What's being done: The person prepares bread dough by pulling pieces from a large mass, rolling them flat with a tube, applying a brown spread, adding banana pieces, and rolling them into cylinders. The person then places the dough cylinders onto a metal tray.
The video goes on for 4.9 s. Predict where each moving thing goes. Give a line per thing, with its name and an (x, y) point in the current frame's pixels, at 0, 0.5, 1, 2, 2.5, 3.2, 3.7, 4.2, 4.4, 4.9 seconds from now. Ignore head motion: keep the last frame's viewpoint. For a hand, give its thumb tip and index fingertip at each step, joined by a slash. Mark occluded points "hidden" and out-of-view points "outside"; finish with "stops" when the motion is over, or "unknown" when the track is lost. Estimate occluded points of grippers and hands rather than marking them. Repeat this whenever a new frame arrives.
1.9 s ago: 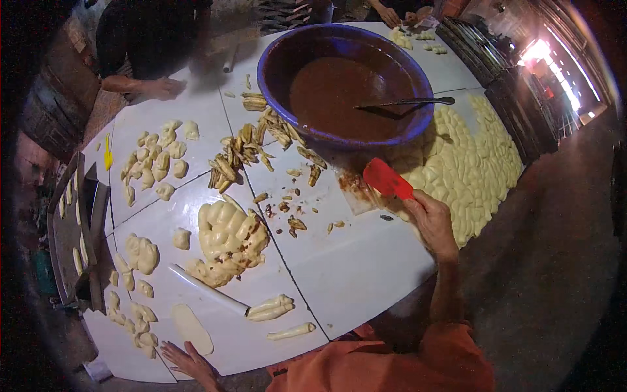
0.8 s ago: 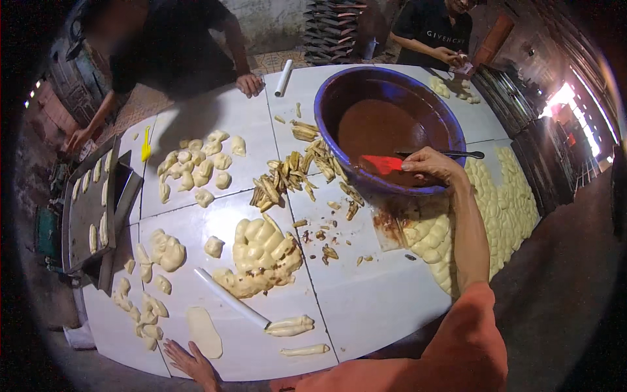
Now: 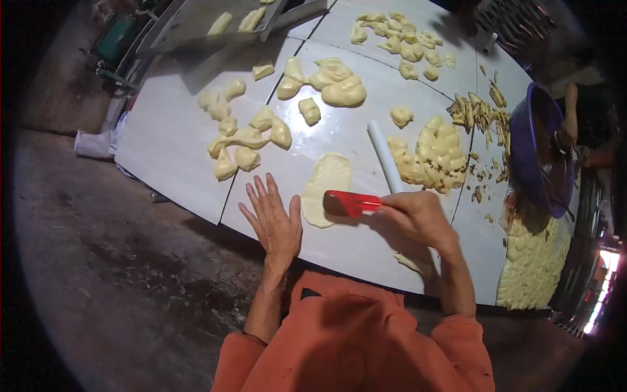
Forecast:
red spatula: (359, 203) (349, 198) (353, 207) (552, 209) (511, 214) (511, 223) stops
small banana piece: hidden hidden hidden hidden hidden hidden hidden (410, 195) (367, 199) (305, 202)
pale banana sliver: hidden hidden hidden hidden hidden hidden (500, 165) (479, 139) (483, 145) (491, 156)
right hand: (385, 209)/(385, 201) (372, 211)/(376, 205) (370, 218)/(375, 213) (550, 225)/(551, 224) (513, 213)/(520, 213) (496, 163)/(495, 162) (499, 167)/(500, 164) (480, 142)/(479, 143) (481, 146)/(483, 144) (485, 171)/(485, 167)

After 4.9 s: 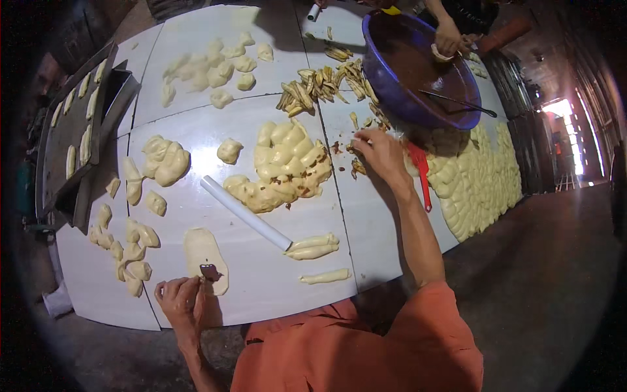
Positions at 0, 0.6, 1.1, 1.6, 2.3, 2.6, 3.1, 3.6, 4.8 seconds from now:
flattened oval dough piece: (207, 261) (207, 261) (207, 261) (207, 261) (204, 259) (202, 258) (204, 252) (200, 249) (202, 244)
small banana piece: (201, 279) (216, 270) (215, 275) (215, 277) hidden hidden hidden hidden hidden
small banana piece: hidden (347, 155) (220, 274) (219, 276) hidden hidden hidden hidden hidden
left hand: (202, 287)/(196, 276) (213, 279)/(209, 268) (211, 281)/(209, 272) (212, 281)/(209, 274) (199, 274)/(194, 269) (199, 279)/(199, 269) (198, 268)/(194, 258) (204, 269)/(198, 256) (208, 254)/(195, 222)
right hand: (358, 137)/(359, 132) (345, 160)/(346, 152) (225, 275)/(225, 268) (226, 275)/(223, 267) (237, 272)/(235, 265) (239, 272)/(230, 260) (233, 257)/(236, 251) (223, 261)/(222, 248) (217, 254)/(212, 218)

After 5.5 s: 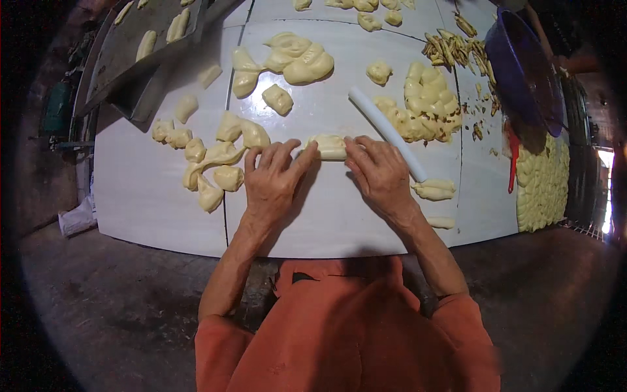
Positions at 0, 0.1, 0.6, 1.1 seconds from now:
flattened oval dough piece: (330, 148) (327, 146) (328, 140) (399, 180)
left hand: (306, 162)/(312, 142) (306, 157)/(312, 138) (311, 148)/(315, 125) (372, 182)/(377, 167)
right hand: (347, 160)/(348, 139) (345, 156)/(345, 135) (343, 150)/(342, 124) (419, 186)/(413, 171)

